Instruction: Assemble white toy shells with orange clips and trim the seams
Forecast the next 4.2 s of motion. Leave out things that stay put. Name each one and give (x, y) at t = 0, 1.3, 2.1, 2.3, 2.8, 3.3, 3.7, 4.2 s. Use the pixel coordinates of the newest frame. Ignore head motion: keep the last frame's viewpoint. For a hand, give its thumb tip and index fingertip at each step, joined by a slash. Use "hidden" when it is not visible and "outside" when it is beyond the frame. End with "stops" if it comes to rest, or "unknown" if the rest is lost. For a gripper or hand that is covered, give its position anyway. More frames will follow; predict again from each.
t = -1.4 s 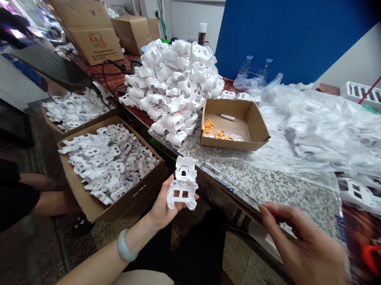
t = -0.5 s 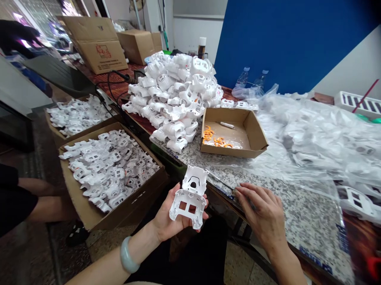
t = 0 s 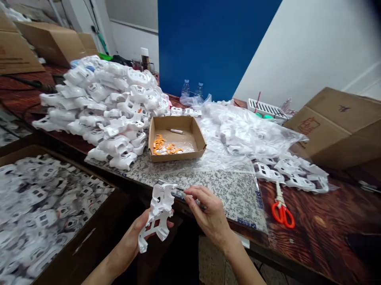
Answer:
white toy shell: (158, 216) (166, 208) (160, 191) (136, 209) (130, 197) (125, 203) (144, 200) (155, 204)
small orange clip: hidden hidden hidden hidden hidden hidden (181, 137) (167, 174)
thin metal tool with clear handle: (182, 191) (153, 187) stops
left hand: (150, 209)/(168, 208) (143, 199)/(155, 184) (140, 210)/(166, 204) (143, 214)/(156, 186) (117, 198)/(148, 191) (107, 197)/(144, 198) (126, 192)/(162, 196) (133, 197)/(172, 200)
right hand: (192, 196)/(183, 194) (183, 212)/(179, 180) (177, 196)/(181, 167) (158, 222)/(168, 189) (174, 142)/(176, 144) (170, 149)/(172, 150) (183, 140)/(182, 140) (178, 177)/(175, 175)

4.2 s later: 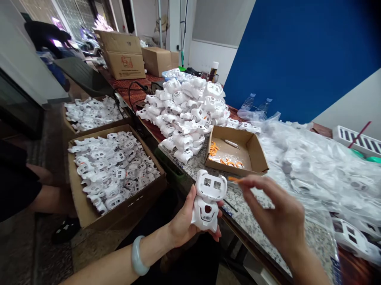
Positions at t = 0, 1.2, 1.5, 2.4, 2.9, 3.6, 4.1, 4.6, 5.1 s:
white toy shell: (208, 200) (218, 213) (217, 213) (210, 209) (213, 211) (212, 216) (214, 227) (211, 212) (213, 215)
small orange clip: (233, 180) (212, 221) (210, 220) (208, 217) (207, 215) (206, 215) (207, 225) (209, 217) (208, 221)
left hand: (192, 185)/(223, 204) (201, 197)/(236, 213) (199, 197)/(236, 219) (195, 194)/(224, 216) (196, 195)/(226, 223) (195, 197)/(228, 229) (196, 206)/(232, 238) (193, 194)/(223, 224) (198, 199)/(222, 234)
right hand: (244, 187)/(241, 183) (225, 242)/(220, 225) (219, 242)/(217, 224) (205, 234)/(205, 212) (217, 240)/(209, 218) (217, 239)/(210, 219) (222, 250)/(213, 230) (229, 241)/(226, 220) (220, 241)/(216, 221)

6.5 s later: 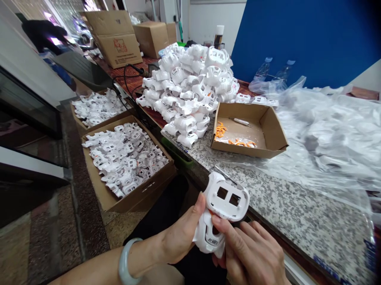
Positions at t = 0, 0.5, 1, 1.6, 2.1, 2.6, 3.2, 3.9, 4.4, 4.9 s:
white toy shell: (220, 212) (216, 198) (218, 204) (212, 191) (215, 200) (220, 214) (218, 201) (212, 206) (204, 198) (202, 202)
small orange clip: hidden (213, 203) (212, 212) (211, 199) (212, 206) (213, 215) (214, 201) (207, 210) (201, 205) (199, 209)
left hand: (203, 194)/(236, 224) (195, 180)/(232, 209) (200, 189)/(229, 229) (197, 184)/(221, 203) (201, 189)/(226, 209) (205, 196)/(237, 229) (202, 184)/(232, 211) (197, 189)/(224, 221) (186, 183)/(215, 214) (184, 187)/(213, 215)
right hand: (231, 244)/(221, 214) (237, 231)/(231, 207) (228, 234)/(219, 211) (237, 220)/(231, 207) (214, 225)/(211, 208) (228, 237)/(219, 218) (228, 222)/(222, 203) (221, 227)/(214, 209) unknown

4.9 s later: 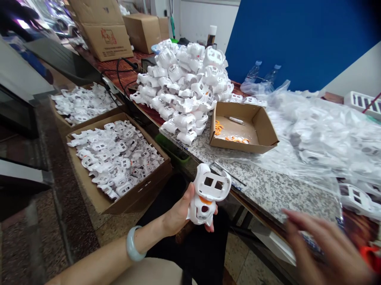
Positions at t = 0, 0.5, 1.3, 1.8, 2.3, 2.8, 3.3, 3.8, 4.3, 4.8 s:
white toy shell: (208, 195) (206, 202) (211, 194) (215, 211) (212, 201) (207, 195) (210, 204) (209, 202) (211, 202) (210, 196)
small orange clip: (206, 201) (200, 209) (206, 211) (209, 212) (206, 204) (206, 200) (205, 209) (205, 205) (208, 205) (211, 204)
left hand: (192, 182)/(219, 206) (186, 191)/(215, 218) (194, 181)/(225, 195) (197, 191)/(236, 214) (196, 185)/(227, 204) (192, 182)/(221, 202) (195, 189)/(227, 217) (194, 188)/(225, 210) (212, 205)/(218, 227) (210, 205)/(219, 213)

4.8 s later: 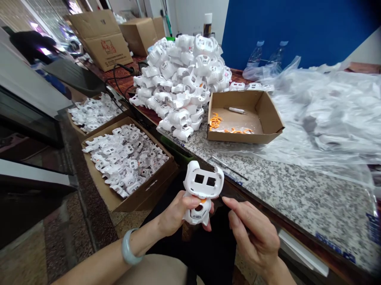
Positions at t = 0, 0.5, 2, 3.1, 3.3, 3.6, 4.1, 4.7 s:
white toy shell: (201, 192) (198, 188) (203, 187) (208, 198) (212, 204) (215, 205) (208, 204) (202, 198)
small orange clip: (203, 201) (199, 196) (200, 194) (204, 205) (205, 208) (207, 209) (205, 209) (203, 208)
left hand: (201, 202)/(213, 210) (198, 197)/(214, 193) (196, 185)/(207, 214) (192, 188)/(220, 204) (197, 191)/(229, 209) (199, 192)/(230, 207) (200, 201)/(222, 220) (201, 203)/(216, 215)
right hand: (231, 215)/(223, 200) (238, 187)/(233, 179) (208, 203)/(205, 197) (214, 219)/(205, 205) (225, 229)/(211, 212) (232, 234)/(215, 213) (223, 231)/(208, 213) (231, 224)/(219, 209)

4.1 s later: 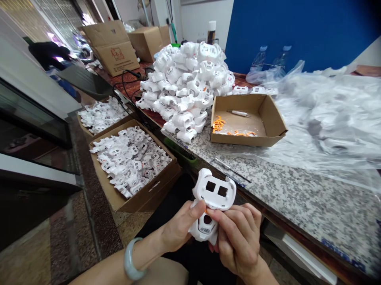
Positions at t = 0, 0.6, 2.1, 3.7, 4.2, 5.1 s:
white toy shell: (211, 203) (205, 198) (205, 195) (206, 184) (213, 187) (217, 197)
small orange clip: (209, 208) (207, 207) (202, 201) (207, 187) (212, 193) (212, 206)
red-handled scissors with wrapped blades: hidden hidden hidden outside (301, 233) (228, 216)
left hand: (203, 200)/(225, 219) (205, 202)/(219, 215) (189, 186)/(218, 202) (194, 169)/(221, 182) (195, 170)/(229, 197) (198, 181)/(230, 217)
right hand: (226, 230)/(211, 212) (234, 224)/(222, 208) (211, 217)/(203, 206) outside (285, 239)/(282, 220) (231, 222)/(242, 229)

